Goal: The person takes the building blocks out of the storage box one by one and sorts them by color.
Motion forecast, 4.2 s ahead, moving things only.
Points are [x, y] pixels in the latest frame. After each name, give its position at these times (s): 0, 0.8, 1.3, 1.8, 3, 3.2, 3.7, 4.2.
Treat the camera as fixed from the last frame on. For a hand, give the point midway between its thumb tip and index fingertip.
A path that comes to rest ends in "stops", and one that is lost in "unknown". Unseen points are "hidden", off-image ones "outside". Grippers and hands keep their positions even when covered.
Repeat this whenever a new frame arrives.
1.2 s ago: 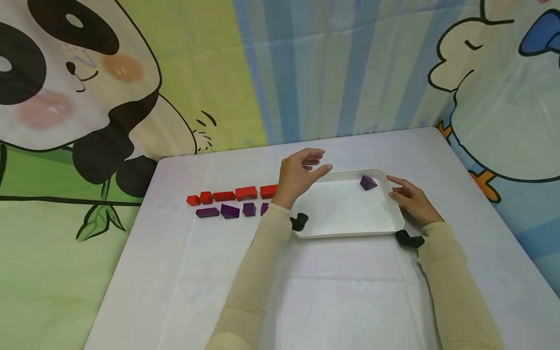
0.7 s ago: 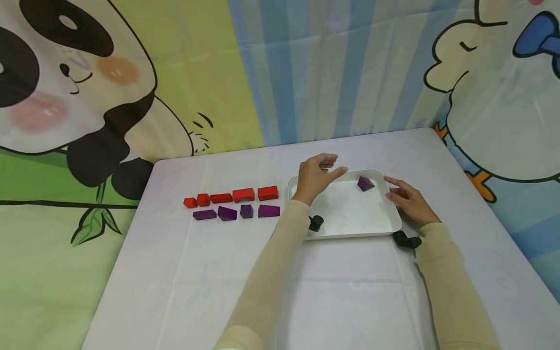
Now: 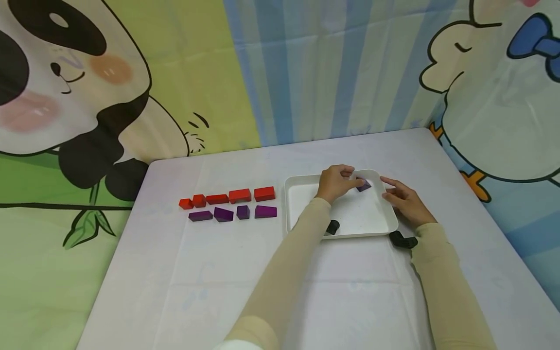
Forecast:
purple wedge-shaped block: [363, 185] [361, 184] [356, 179] [346, 178] [294, 187] [284, 191] [247, 197] [202, 200]
left hand: [358, 176] [361, 181] [356, 175] [346, 174] [290, 182] [279, 185] [239, 194] [193, 197]

